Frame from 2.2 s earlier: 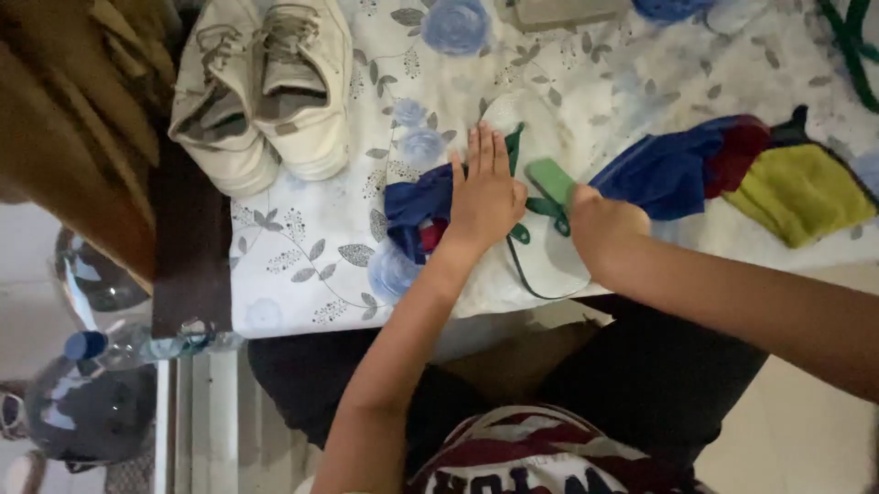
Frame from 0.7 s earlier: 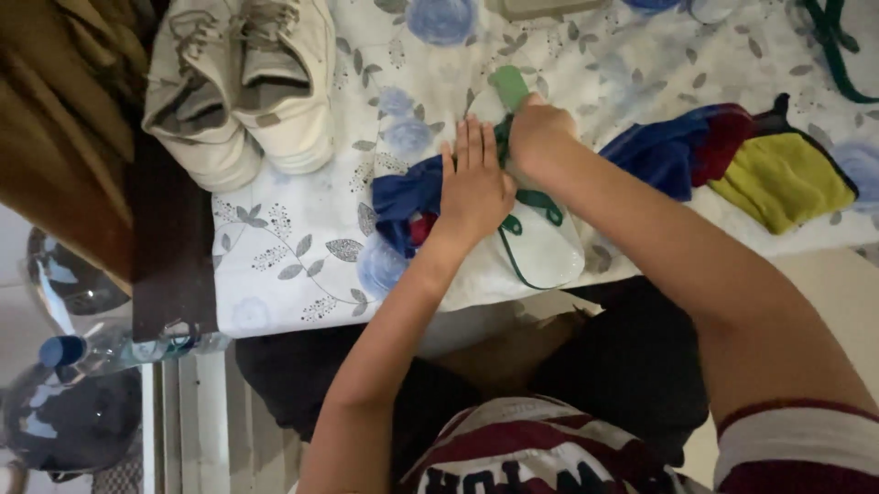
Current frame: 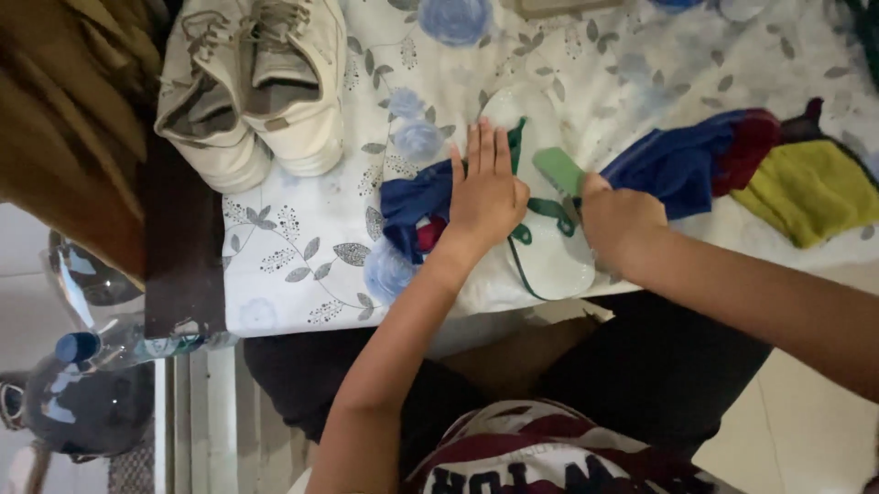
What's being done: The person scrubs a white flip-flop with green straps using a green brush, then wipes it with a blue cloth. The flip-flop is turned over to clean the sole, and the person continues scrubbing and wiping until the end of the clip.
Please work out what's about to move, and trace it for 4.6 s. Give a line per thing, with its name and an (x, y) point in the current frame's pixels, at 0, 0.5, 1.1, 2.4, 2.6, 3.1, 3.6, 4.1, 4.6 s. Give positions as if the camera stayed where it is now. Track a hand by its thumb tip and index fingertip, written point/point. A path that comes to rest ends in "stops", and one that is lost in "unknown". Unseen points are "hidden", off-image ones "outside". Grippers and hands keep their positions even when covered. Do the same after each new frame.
white flip-flop with green straps: (538, 192) (536, 192) (536, 195) (590, 176) (659, 98) (530, 186) (515, 181) stops
green scrub brush: (562, 173) (566, 135) (519, 99) (700, 176) (705, 190) (598, 178) (562, 158) (524, 152) (519, 149)
left hand: (515, 179)/(500, 130) (512, 177)/(498, 129) (512, 182)/(497, 134) (579, 127)/(587, 101) (611, 86)/(690, 27) (572, 224)/(569, 203) (571, 222)/(561, 203) stops
right hand: (604, 225)/(608, 203) (620, 166)/(614, 166) (570, 99)/(565, 96) (725, 212)/(676, 216) (725, 226)/(679, 230) (620, 205)/(617, 181) (582, 179)/(578, 166) (544, 172)/(543, 164) (540, 169)/(532, 155)

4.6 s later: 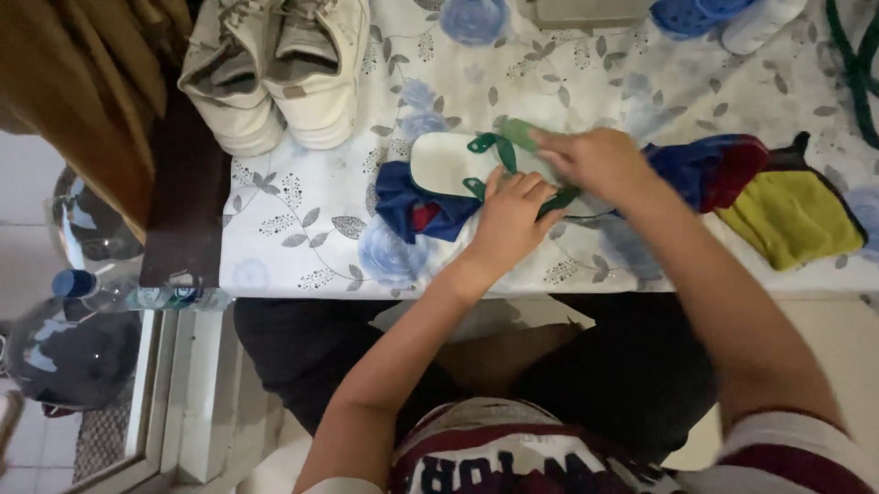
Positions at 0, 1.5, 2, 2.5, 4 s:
green scrub brush: (522, 136) (565, 146) (553, 151) (542, 154) (607, 218)
right hand: (540, 156)/(534, 144) (580, 169)/(564, 150) (570, 181)/(551, 157) (563, 186)/(540, 163) (625, 273)/(613, 251)

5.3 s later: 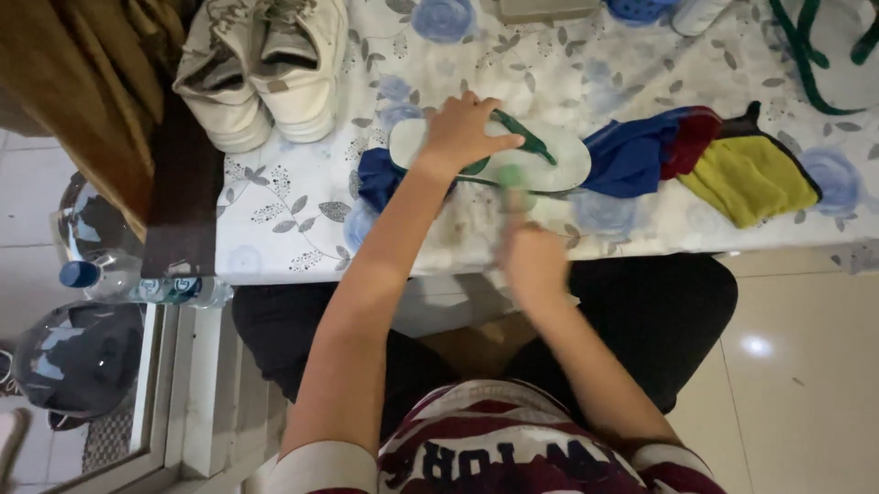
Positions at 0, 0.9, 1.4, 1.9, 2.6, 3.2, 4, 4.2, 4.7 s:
white flip-flop with green straps: (492, 154) (487, 159) (480, 148) (490, 154) (486, 144) (495, 140) (516, 164) (518, 173) (524, 170)
green scrub brush: (512, 184) (488, 178) (503, 185) (512, 121) (575, 104) (570, 139) (520, 226) (516, 157) (541, 198)
left hand: (524, 140)/(496, 109) (519, 131)/(489, 110) (437, 195)/(414, 108) (462, 202)/(415, 149) (446, 186)/(405, 147) (451, 186)/(459, 183) (523, 264)/(497, 214) stops
right hand: (512, 246)/(521, 241) (496, 233)/(495, 216) (530, 228)/(512, 194) (528, 150)/(527, 155) (587, 121)/(586, 101) (577, 169)/(588, 140) (541, 257)/(540, 242) (554, 193)/(527, 157) (579, 226)/(555, 199)

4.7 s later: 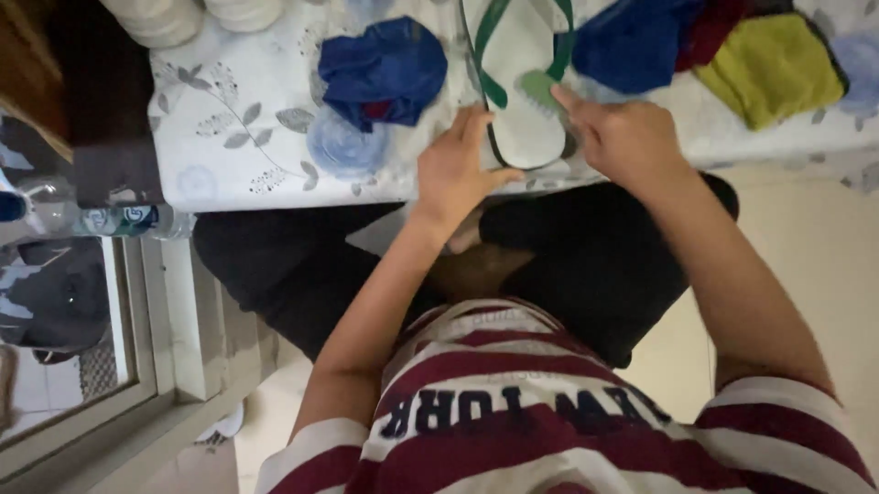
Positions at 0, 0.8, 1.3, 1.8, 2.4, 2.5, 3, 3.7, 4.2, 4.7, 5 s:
green scrub brush: (541, 91) (502, 104) (518, 100) (491, 57) (510, 100) (500, 74) (499, 92) (496, 74) (517, 110) (501, 61) (519, 41)
left hand: (522, 173)/(489, 120) (515, 179)/(479, 114) (520, 177)/(475, 118) (517, 179)/(478, 123) (518, 173)/(476, 124) (518, 174)/(477, 126) (517, 174)/(479, 126) (513, 168)/(480, 130) (513, 174)/(482, 121) (516, 168)/(479, 134) (521, 166)/(480, 135)
right hand: (584, 124)/(558, 91) (536, 158)/(536, 157) (543, 144)/(529, 111) (508, 99)/(496, 72) (525, 169)/(516, 121) (522, 115)/(508, 86) (514, 145)/(511, 103) (524, 128)/(509, 77) (542, 148)/(527, 128) (524, 126)/(523, 130) (539, 92)/(524, 49)

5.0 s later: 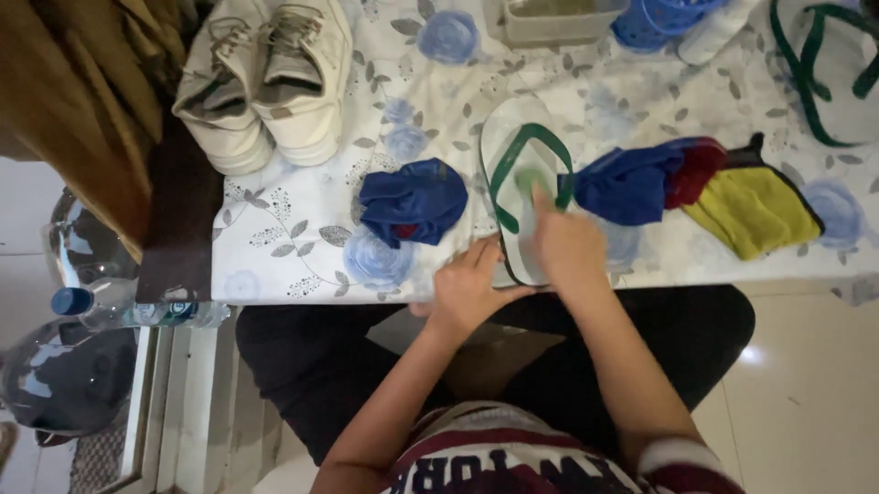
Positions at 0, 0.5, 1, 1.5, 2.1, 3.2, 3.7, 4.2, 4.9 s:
white flip-flop with green straps: (526, 189) (526, 192) (528, 190) (528, 189) (528, 190) (533, 194) (511, 131) (509, 186) (503, 179)
green scrub brush: (532, 185) (540, 239) (543, 258) (527, 238) (528, 251) (606, 249) (629, 260) (664, 223) (631, 210)
left hand: (534, 288)/(498, 261) (536, 287)/(499, 258) (529, 287)/(499, 258) (520, 282)/(500, 252) (528, 285)/(499, 260) (554, 292)/(538, 254) (505, 168)/(476, 143) (444, 237)/(472, 230) (448, 224)/(442, 223)
right hand: (549, 226)/(536, 191) (555, 281)/(544, 249) (551, 315)/(550, 262) (530, 296)/(528, 244) (548, 304)/(534, 259) (612, 285)/(638, 238) (630, 294)/(649, 257) (668, 254)/(680, 218) (635, 240)/(652, 210)

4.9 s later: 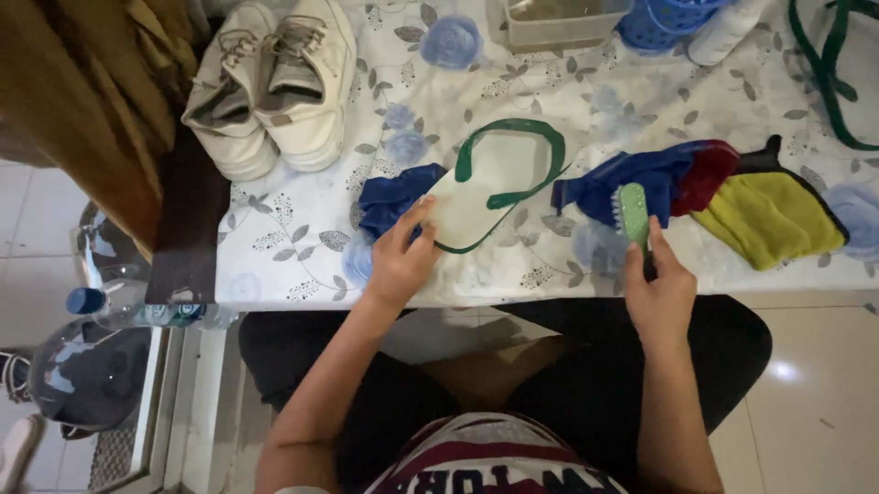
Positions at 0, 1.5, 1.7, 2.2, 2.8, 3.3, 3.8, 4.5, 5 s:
white flip-flop with green straps: (497, 182) (520, 166) (522, 166) (539, 155) (525, 167) (519, 177) (526, 173) (528, 185) (526, 190)
green scrub brush: (632, 215) (589, 147) (612, 145) (602, 74) outside (546, 159) (481, 213) (468, 243) (535, 176)
left hand: (441, 228)/(435, 226) (515, 224)/(482, 156) (515, 222)/(481, 155) (486, 211)/(468, 178) (472, 221)/(459, 200) (481, 224)/(470, 208) (480, 233)/(470, 219) (478, 244)/(468, 226) (481, 242)/(475, 222)
right hand: (636, 246)/(655, 216) (602, 166)/(607, 160) (629, 152)/(637, 154) unknown

